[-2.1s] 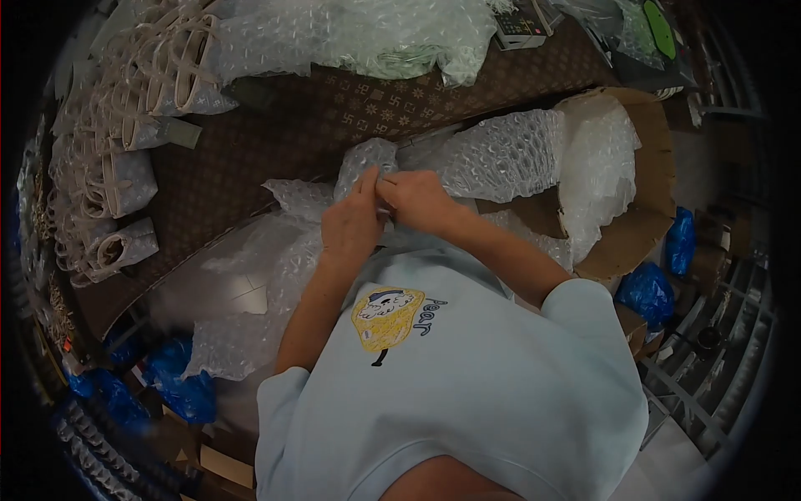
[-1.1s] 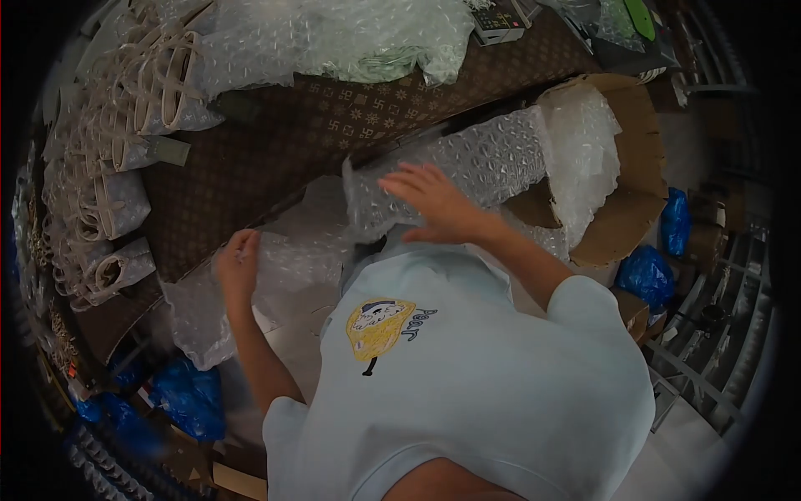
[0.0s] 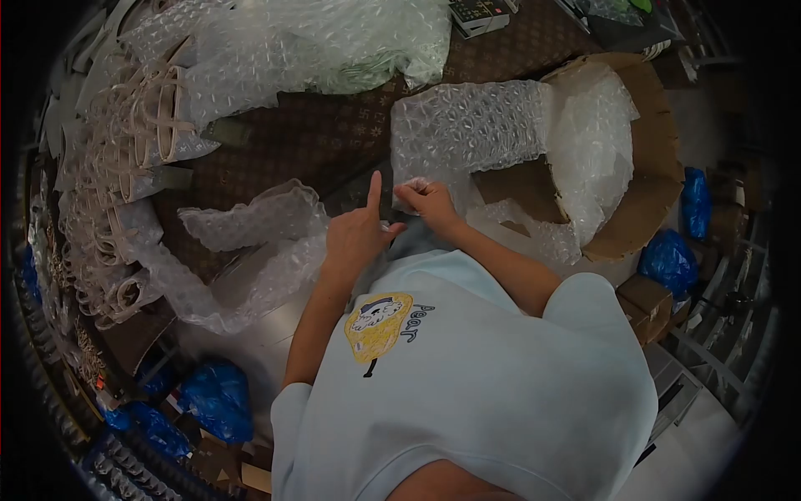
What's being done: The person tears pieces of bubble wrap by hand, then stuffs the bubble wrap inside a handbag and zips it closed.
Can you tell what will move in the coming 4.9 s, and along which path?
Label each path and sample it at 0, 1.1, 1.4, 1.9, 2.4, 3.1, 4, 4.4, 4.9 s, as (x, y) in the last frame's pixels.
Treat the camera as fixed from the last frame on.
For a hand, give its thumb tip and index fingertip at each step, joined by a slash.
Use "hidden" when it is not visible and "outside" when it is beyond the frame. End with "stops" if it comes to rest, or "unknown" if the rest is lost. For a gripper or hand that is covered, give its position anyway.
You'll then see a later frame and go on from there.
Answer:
bunch of torn bubble wrap: (257, 257) (282, 252) (287, 249) (268, 278) (356, 418) (383, 380) (360, 320) (363, 319) (386, 322)
long bubble wrap strip: (466, 129) (480, 147) (487, 147) (526, 184) (591, 140) hidden hidden hidden hidden
bent bubble wrap strip: hidden hidden hidden hidden (344, 270) (344, 270) (348, 272) (353, 270) (360, 284)
short bubble wrap piece: hidden hidden hidden hidden hidden (395, 178) (395, 178) (395, 178) (392, 211)
left hand: (400, 229)/(377, 174) (426, 207)/(403, 159) (419, 195)/(402, 166) (302, 213)/(303, 219) (349, 365)/(351, 372) (389, 339)/(377, 336) (361, 278)/(359, 279) (364, 276)/(365, 279) (373, 296)/(377, 298)
right hand: (402, 185)/(401, 192) (435, 190)/(423, 181) (429, 187)/(425, 179) (478, 218)/(480, 217) (550, 74)/(551, 48) (383, 253)/(364, 246) (376, 234)/(370, 234) (365, 206)/(352, 191) (382, 205)/(382, 198)

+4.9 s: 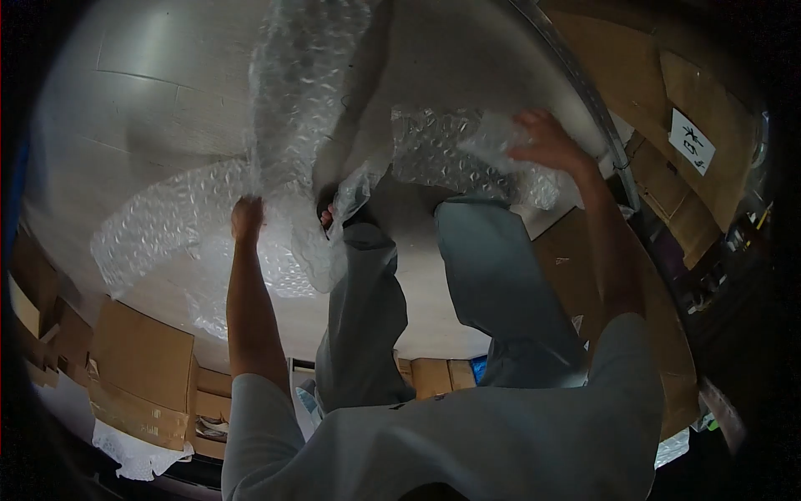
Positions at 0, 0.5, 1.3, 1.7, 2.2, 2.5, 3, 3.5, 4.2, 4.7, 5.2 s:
bunch of torn bubble wrap: (244, 269) (255, 302) hidden hidden hidden hidden hidden hidden hidden hidden hidden
bent bubble wrap strip: (263, 169) (237, 173) hidden hidden hidden hidden hidden hidden hidden hidden hidden
short bubble wrap piece: (476, 153) (452, 140) hidden hidden hidden hidden hidden hidden hidden hidden hidden
left hand: (258, 199)/(259, 204) (249, 244)/(252, 247) unknown
right hand: (511, 151)/(513, 135) (482, 173)/(480, 163) unknown

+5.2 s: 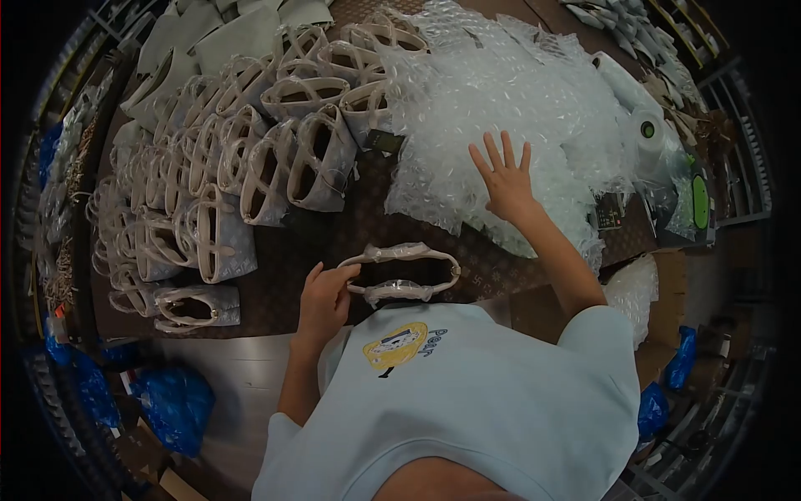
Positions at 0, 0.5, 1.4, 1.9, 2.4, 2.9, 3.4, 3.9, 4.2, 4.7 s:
pale handbag with beige handles: (400, 273) (395, 280) (395, 280) (395, 280) (395, 280) (395, 280) (370, 265) (387, 265) (391, 271) (395, 273)
clear bubble wrap sheet: (463, 157) (433, 182) (400, 148) (408, 157) (361, 246) (448, 193) (409, 305) (406, 292) (400, 292) (392, 272)
left hand: (343, 287)/(356, 270) (292, 198)/(330, 192) (363, 153)/(353, 91) (346, 168)/(302, 109) (340, 236)/(329, 178) (346, 269)/(354, 246) (385, 299)/(389, 274) (377, 328)/(368, 298) (384, 317)/(381, 287) (377, 279)/(374, 266)
right hand: (494, 180)/(476, 143) (455, 235)/(434, 215) (449, 141)/(452, 121) (458, 175)/(469, 86) (411, 279)/(361, 251) (459, 255)/(461, 190) (403, 303)/(392, 287) (395, 276)/(388, 247) (400, 286)/(386, 257) (404, 271)/(411, 258)

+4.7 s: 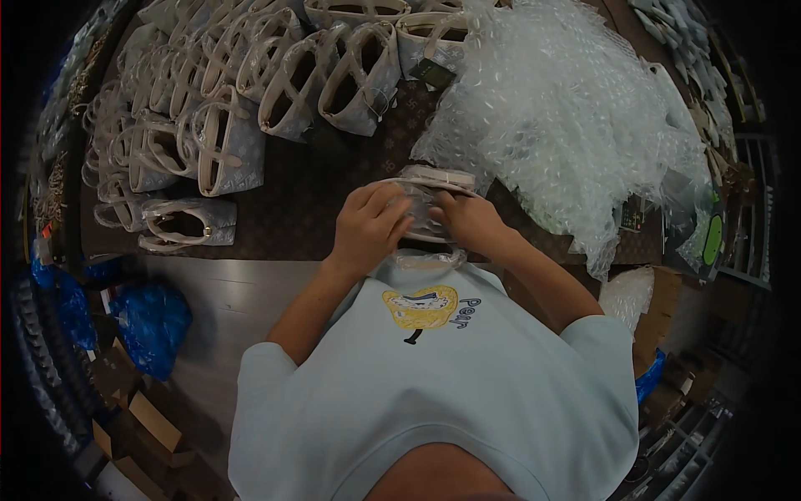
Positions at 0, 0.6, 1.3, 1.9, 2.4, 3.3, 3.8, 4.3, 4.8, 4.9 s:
pale handbag with beige handles: (425, 215) (425, 219) (423, 214) (429, 215) (422, 219) (415, 217) (412, 220) (406, 213) (410, 216) (412, 217)
left hand: (408, 218)/(409, 203) (366, 204)/(369, 188) (373, 177)/(377, 174) (379, 192)/(381, 179) (380, 195)/(381, 183) (398, 150)/(412, 157) (391, 138)/(408, 148) (390, 131)/(406, 142) (398, 134)/(415, 144) (398, 137)/(412, 143)
right hand: (434, 214)/(443, 203) (418, 230)/(393, 217) (404, 223)/(382, 208) (424, 234)/(404, 227) (410, 234)/(398, 216) (402, 241)/(397, 221) (407, 205)/(411, 194) (401, 148)/(407, 143) (411, 199)/(408, 192) (409, 202)/(408, 195)

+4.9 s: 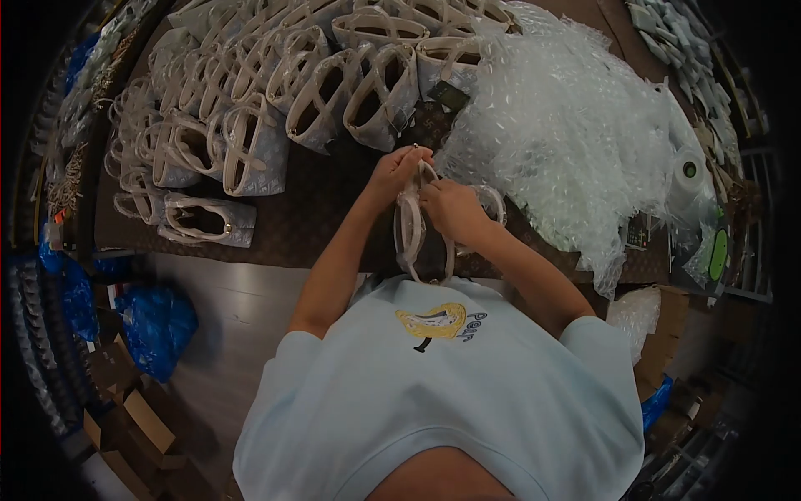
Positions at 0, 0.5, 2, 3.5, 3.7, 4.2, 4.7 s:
pale handbag with beige handles: (427, 225) (425, 224) (371, 229) hidden hidden hidden hidden
pale handbag with beige handles: (382, 98) (382, 98) (382, 98) (378, 96) (391, 100) (402, 237) (400, 240)
left hand: (416, 150)/(428, 157) (413, 166)/(421, 151) (381, 260)/(349, 232) (82, 252)/(76, 250) (130, 250)/(125, 237) (359, 246)/(366, 233) (339, 245)/(344, 231)
right hand: (425, 212)/(423, 205) (424, 208)/(425, 203) (396, 231)/(388, 219) (394, 98)/(413, 89) (406, 100)/(416, 96) (446, 224)/(430, 190) (492, 189)/(483, 166)

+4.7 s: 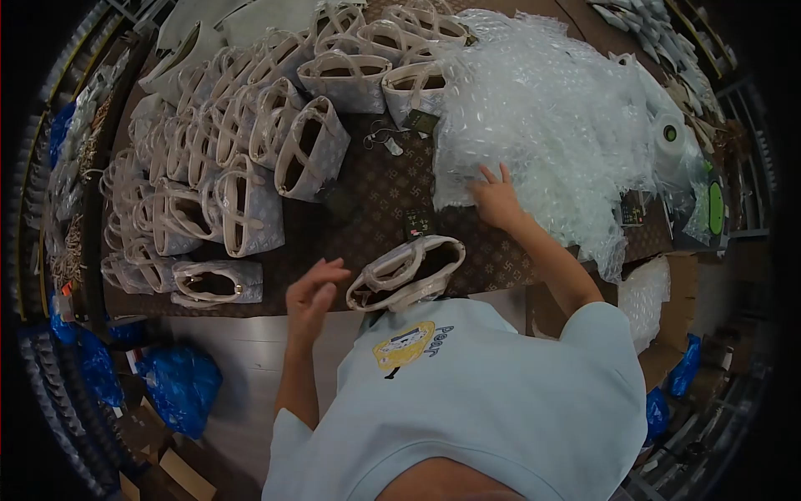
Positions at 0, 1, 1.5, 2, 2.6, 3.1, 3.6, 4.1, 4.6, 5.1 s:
pale handbag with beige handles: (405, 274) (405, 274) (405, 274) (405, 274) (407, 255) (401, 263) (408, 270) (411, 265) stops
clear bubble wrap sheet: (482, 157) (384, 190) (401, 215) (473, 158) (393, 268) (402, 279) (401, 265) (400, 258) (365, 256) hidden
left hand: (346, 292)/(348, 278) (359, 206)/(364, 182) (369, 238)/(358, 187) (347, 248)/(347, 228) (403, 303)/(409, 277) (399, 314)/(389, 267) (396, 294)/(387, 268) (384, 256)/(386, 249) (343, 244)/(344, 234) (369, 259)/(365, 250)
right hand: (481, 205)/(468, 184) (415, 219)/(391, 182) (436, 218)/(417, 167) (489, 186)/(491, 120) (409, 257)/(384, 235) (404, 266)/(392, 252) (421, 285)/(415, 251) (429, 268)/(419, 255) (402, 268)/(383, 259) (380, 261)/(377, 252)

